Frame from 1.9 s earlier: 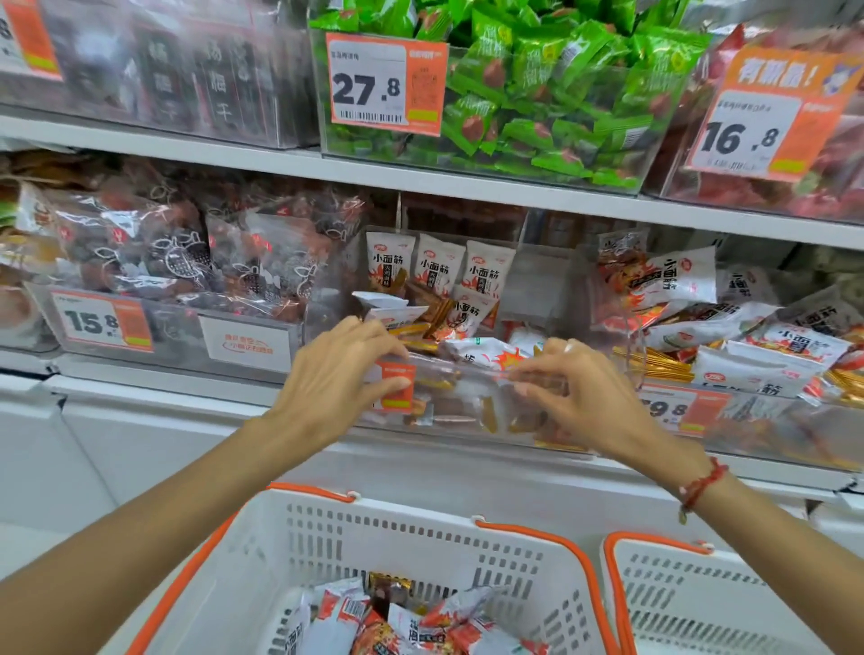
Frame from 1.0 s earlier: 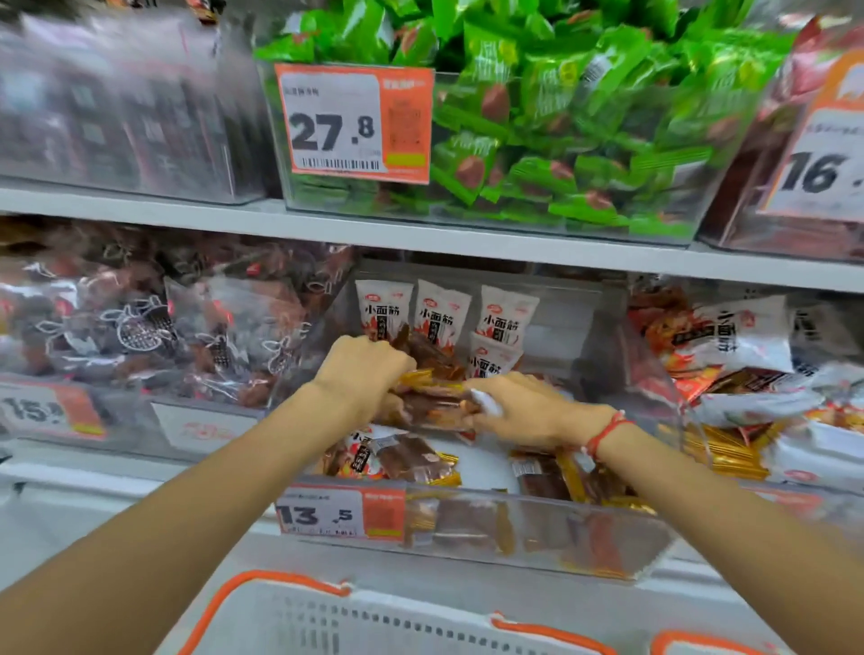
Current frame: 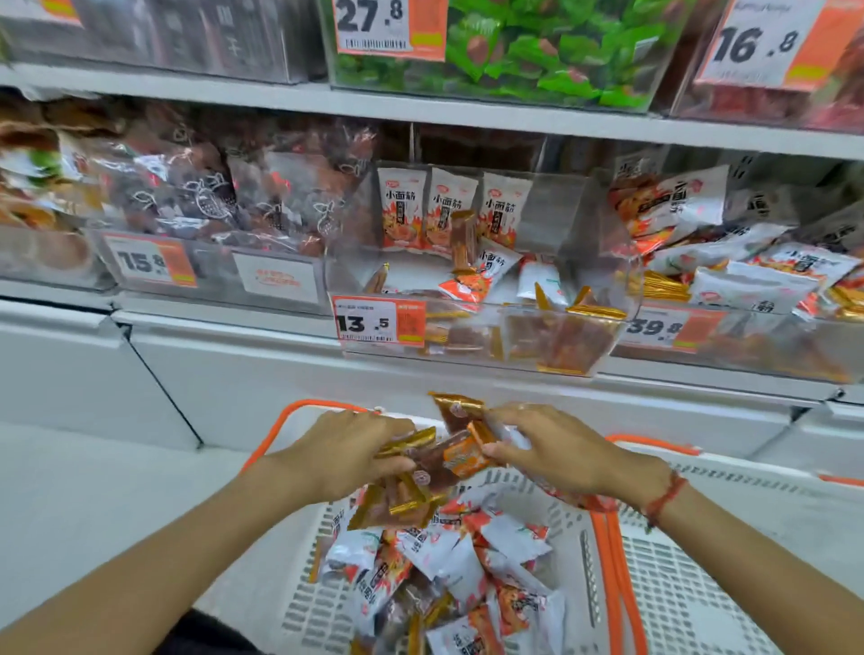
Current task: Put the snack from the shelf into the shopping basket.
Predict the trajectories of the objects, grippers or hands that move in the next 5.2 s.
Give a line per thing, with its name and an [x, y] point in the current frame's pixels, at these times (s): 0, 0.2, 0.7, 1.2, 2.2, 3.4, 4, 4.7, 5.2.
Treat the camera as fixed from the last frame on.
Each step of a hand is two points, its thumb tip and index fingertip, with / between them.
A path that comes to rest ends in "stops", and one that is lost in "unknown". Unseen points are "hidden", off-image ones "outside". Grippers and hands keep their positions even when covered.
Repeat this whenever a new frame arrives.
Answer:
bunch of gold and white snack packets: [439, 462] [413, 539] hidden hidden hidden hidden hidden hidden hidden
handful of gold-edged brown snack packets: [385, 290] [385, 290] [385, 290] [396, 293] [392, 531] hidden hidden hidden hidden
bunch of white and orange snack packets: [451, 213] [451, 213] [451, 213] [451, 213] [451, 213] [454, 212] [483, 236] [383, 545] [383, 545]
left hand: [418, 460]/[406, 442] [397, 432]/[408, 374] [365, 277]/[315, 225] [370, 295]/[325, 231] [365, 288]/[326, 241] [453, 193]/[446, 178] [491, 187]/[478, 167] [458, 320]/[467, 306] [476, 295]/[482, 269]
right hand: [481, 446]/[466, 425] [493, 459]/[470, 429] [415, 276]/[397, 250] [407, 315]/[378, 275] [448, 440]/[418, 393] [472, 203]/[472, 192] [532, 218]/[560, 227] [490, 375]/[476, 372] [510, 281]/[486, 257]

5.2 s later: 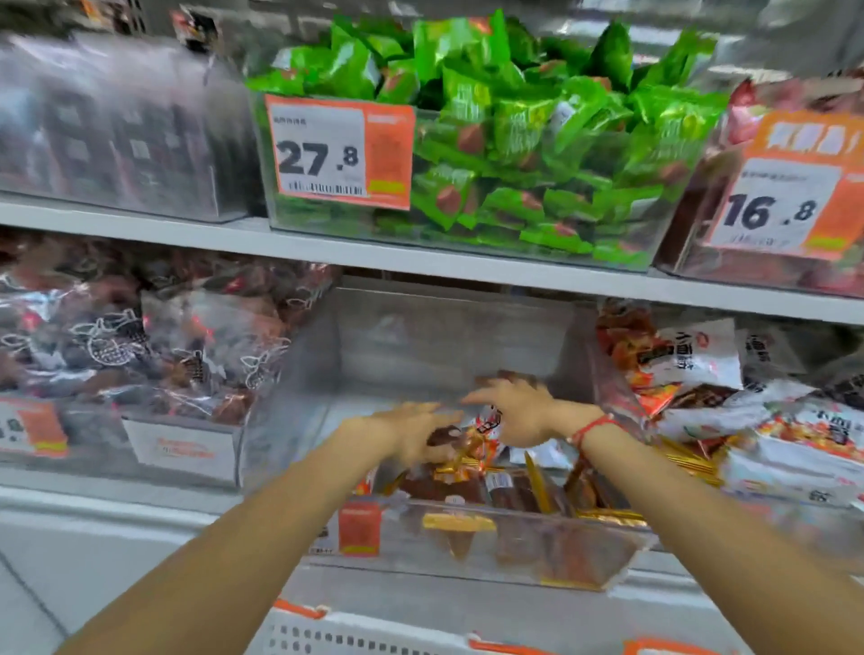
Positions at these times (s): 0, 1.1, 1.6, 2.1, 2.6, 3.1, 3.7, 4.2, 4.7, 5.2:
white and orange snack packet: [479, 435] [459, 412] [507, 455] outside hidden hidden hidden hidden hidden hidden
gold-edged brown snack packet: [432, 479] [386, 434] [410, 433] [403, 459] outside outside outside hidden hidden hidden
gold-edged brown snack packet: hidden hidden hidden hidden [429, 449] [401, 444] [361, 451] outside hidden hidden
gold-edged brown snack packet: hidden hidden hidden hidden [500, 489] [508, 479] [533, 436] outside hidden hidden
gold-edged brown snack packet: hidden hidden hidden hidden hidden hidden hidden hidden [435, 482] [420, 446]
pair of gold-edged brown snack packets: hidden hidden hidden hidden hidden hidden [499, 499] [499, 499] [499, 499] [501, 457]
left hand: [451, 452]/[457, 412] [433, 403]/[377, 419] [408, 444]/[393, 436] [468, 508]/[429, 458] [406, 430]/[431, 421] [426, 448]/[397, 426] [383, 378]/[360, 389] [417, 627]/[402, 594] [429, 488]/[432, 436] [436, 460]/[420, 423]
right hand: [491, 432]/[462, 397] [473, 466]/[484, 402] [530, 539]/[510, 397] [513, 622]/[483, 589] [543, 479]/[491, 427] [517, 509]/[510, 451] [517, 426]/[519, 389] outside [534, 516]/[466, 451] [482, 488]/[486, 430]

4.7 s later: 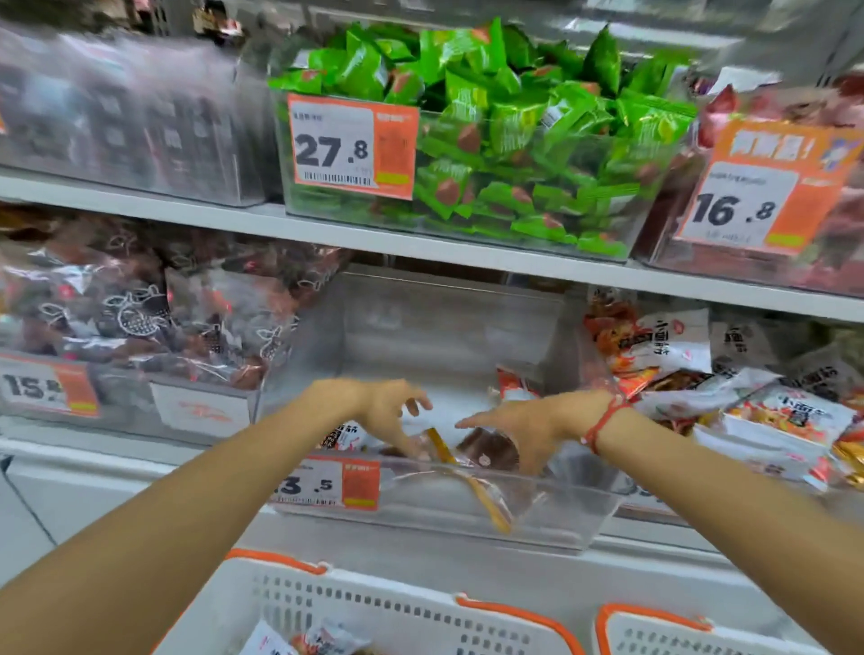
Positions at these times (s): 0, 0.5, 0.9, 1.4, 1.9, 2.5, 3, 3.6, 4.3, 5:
clear plastic bin with 13.5 price tag: [443, 412] [443, 412] [443, 412] [443, 412] [443, 412] [443, 412] [443, 412] [443, 412] [452, 388] [433, 383]
gold-edged brown snack packet: [429, 452] [417, 421] [421, 346] outside hidden hidden hidden hidden hidden hidden
pair of gold-edged brown snack packets: [489, 466] [491, 432] [507, 373] outside hidden hidden hidden hidden hidden hidden
white and orange snack packet: [344, 436] [344, 436] [344, 436] [344, 436] [344, 436] [403, 417] [428, 366] outside hidden hidden
white and orange snack packet: [516, 388] [516, 388] [516, 388] [516, 388] [516, 388] [458, 403] [488, 357] outside hidden hidden
left hand: [424, 456]/[428, 412] [432, 434]/[418, 400] [439, 351]/[434, 321] outside [393, 375]/[406, 377] [409, 425]/[399, 390] [426, 371]/[415, 346] [365, 600]/[394, 509] [392, 444]/[390, 408] [498, 437]/[493, 385]
right hand: [518, 484]/[459, 427] [473, 460]/[479, 408] [494, 387]/[492, 361] outside [505, 397]/[482, 384] [470, 442]/[455, 390] [509, 385]/[481, 335] [492, 620]/[465, 518] [493, 454]/[501, 431] [646, 499]/[627, 440]

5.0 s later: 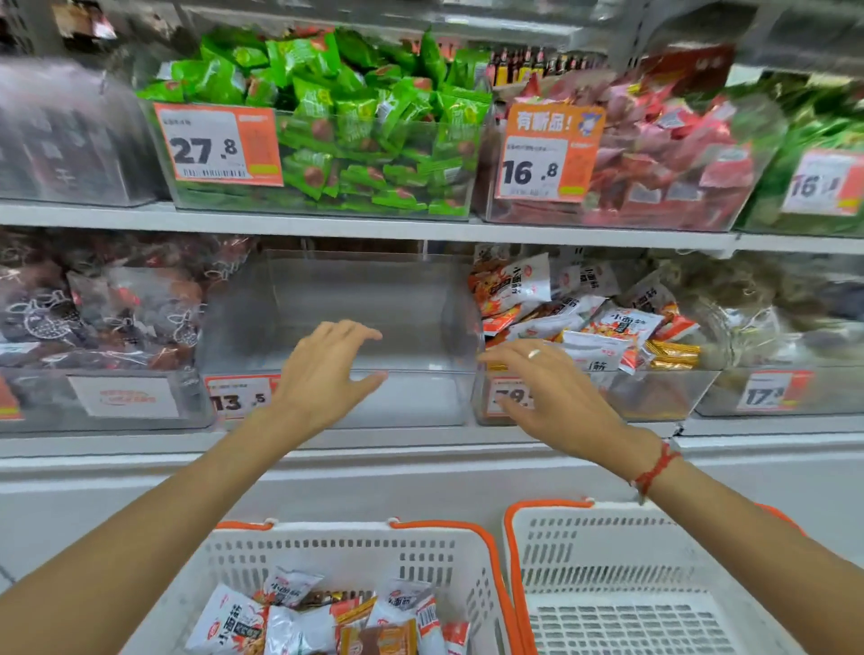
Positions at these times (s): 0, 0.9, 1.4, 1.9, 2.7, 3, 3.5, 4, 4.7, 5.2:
bunch of white and orange snack packets: [601, 340] [557, 331] [593, 302] [668, 540] hidden hidden [656, 586] [656, 586] hidden hidden
bunch of white, orange and gold snack packets: hidden hidden hidden [605, 343] [572, 331] [558, 336] [627, 332] [604, 609] stops
handful of white and orange snack packets: hidden hidden hidden hidden hidden hidden hidden [521, 309] [500, 307] [504, 327]
left hand: [387, 373]/[381, 334] [558, 334]/[541, 283] [573, 278]/[564, 254] [644, 512]/[630, 481] [535, 333]/[527, 298] [522, 325]/[545, 305] [573, 322]/[608, 285] [622, 519]/[638, 466] [530, 368]/[482, 286] [531, 372]/[483, 290]
right hand: [498, 398]/[482, 358] [561, 360]/[548, 329] [644, 328]/[624, 301] [678, 539]/[663, 497] [594, 345]/[580, 289] [579, 364]/[566, 320] [653, 356]/[634, 317] [683, 553]/[661, 500] [527, 349]/[493, 275] [510, 335]/[484, 308]

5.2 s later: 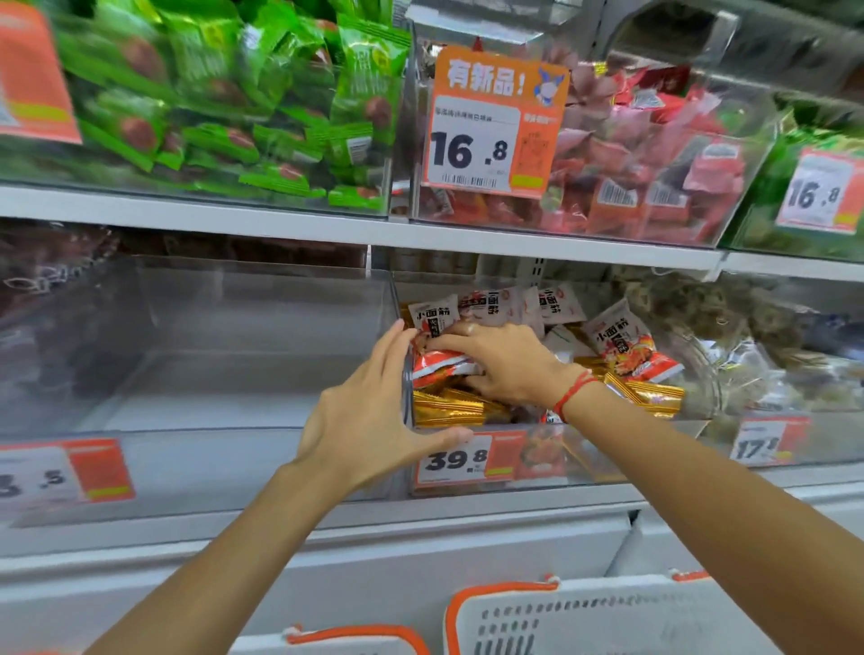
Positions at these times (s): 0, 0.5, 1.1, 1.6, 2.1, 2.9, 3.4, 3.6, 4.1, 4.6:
handful of white and orange snack packets: [445, 362] [578, 369] outside outside outside outside hidden hidden hidden hidden
white and orange snack packet: [542, 407] [542, 407] [542, 407] [542, 407] [534, 420] [609, 642] hidden hidden hidden hidden
handful of gold and white snack packets: hidden hidden [614, 388] [614, 388] [601, 383] [706, 618] hidden hidden hidden hidden
stack of gold-edged and white snack packets: hidden [460, 382] [460, 382] [460, 382] [460, 382] [460, 382] [460, 382] [460, 382] [443, 385] [442, 388]
left hand: [475, 429]/[415, 313] [475, 433]/[411, 319] [504, 385]/[498, 361] [560, 386]/[521, 373] [545, 402]/[518, 398] [598, 609]/[610, 600] [485, 434]/[430, 333] [475, 436]/[406, 318] stops
right hand: [454, 372]/[421, 335] [588, 394]/[558, 338] [647, 502]/[624, 478] [626, 406]/[587, 367] [596, 418]/[595, 394] outside/[681, 626] [571, 417]/[555, 391] [464, 405]/[445, 346] [449, 411]/[418, 367] [456, 425]/[415, 373]

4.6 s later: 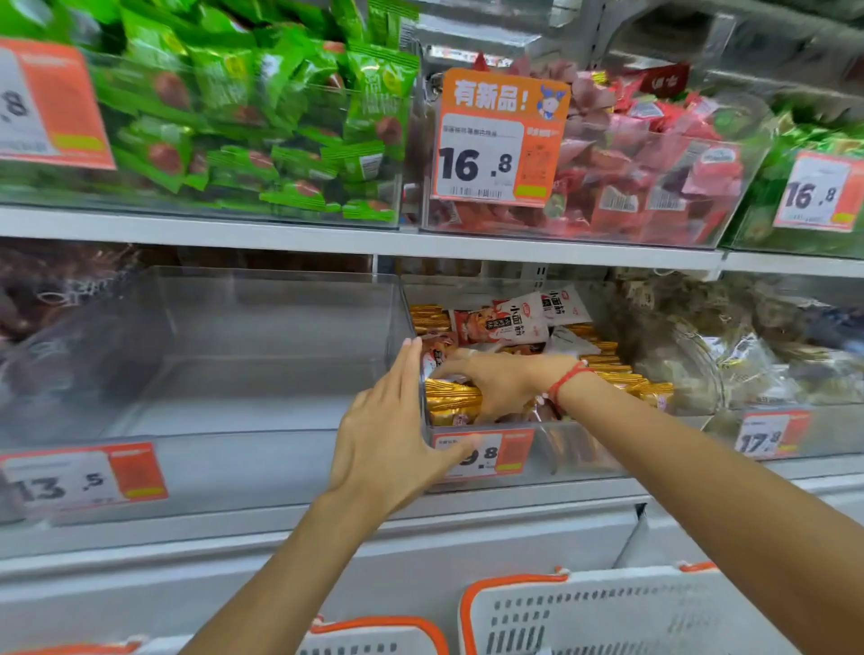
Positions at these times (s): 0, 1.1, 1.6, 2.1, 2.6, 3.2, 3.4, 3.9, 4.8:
stack of gold-edged and white snack packets: [452, 389] outside hidden hidden hidden hidden hidden hidden hidden
bunch of white and orange snack packets: [513, 324] [513, 324] [530, 343] [528, 361] [586, 351] outside stops
white and orange snack packet: hidden hidden hidden hidden hidden [563, 383] [563, 383] [541, 377] [669, 341]
handful of gold-edged brown snack packets: hidden [652, 414] [652, 414] [652, 414] [652, 414] [652, 414] [652, 414] [610, 389] [792, 421]
left hand: [485, 432]/[413, 325] [471, 455]/[464, 404] [509, 330]/[513, 315] [507, 351]/[484, 349] [551, 335]/[550, 318] [606, 459]/[599, 451] [574, 381]/[584, 382] [530, 404]/[532, 350] [626, 364]/[639, 313]
right hand: [467, 424]/[426, 374] outside/[615, 595] [588, 368]/[570, 346] [576, 392]/[611, 385] [658, 381]/[649, 343] [710, 459]/[700, 453] [687, 390]/[654, 372] [628, 383]/[595, 354] [762, 443]/[766, 397]

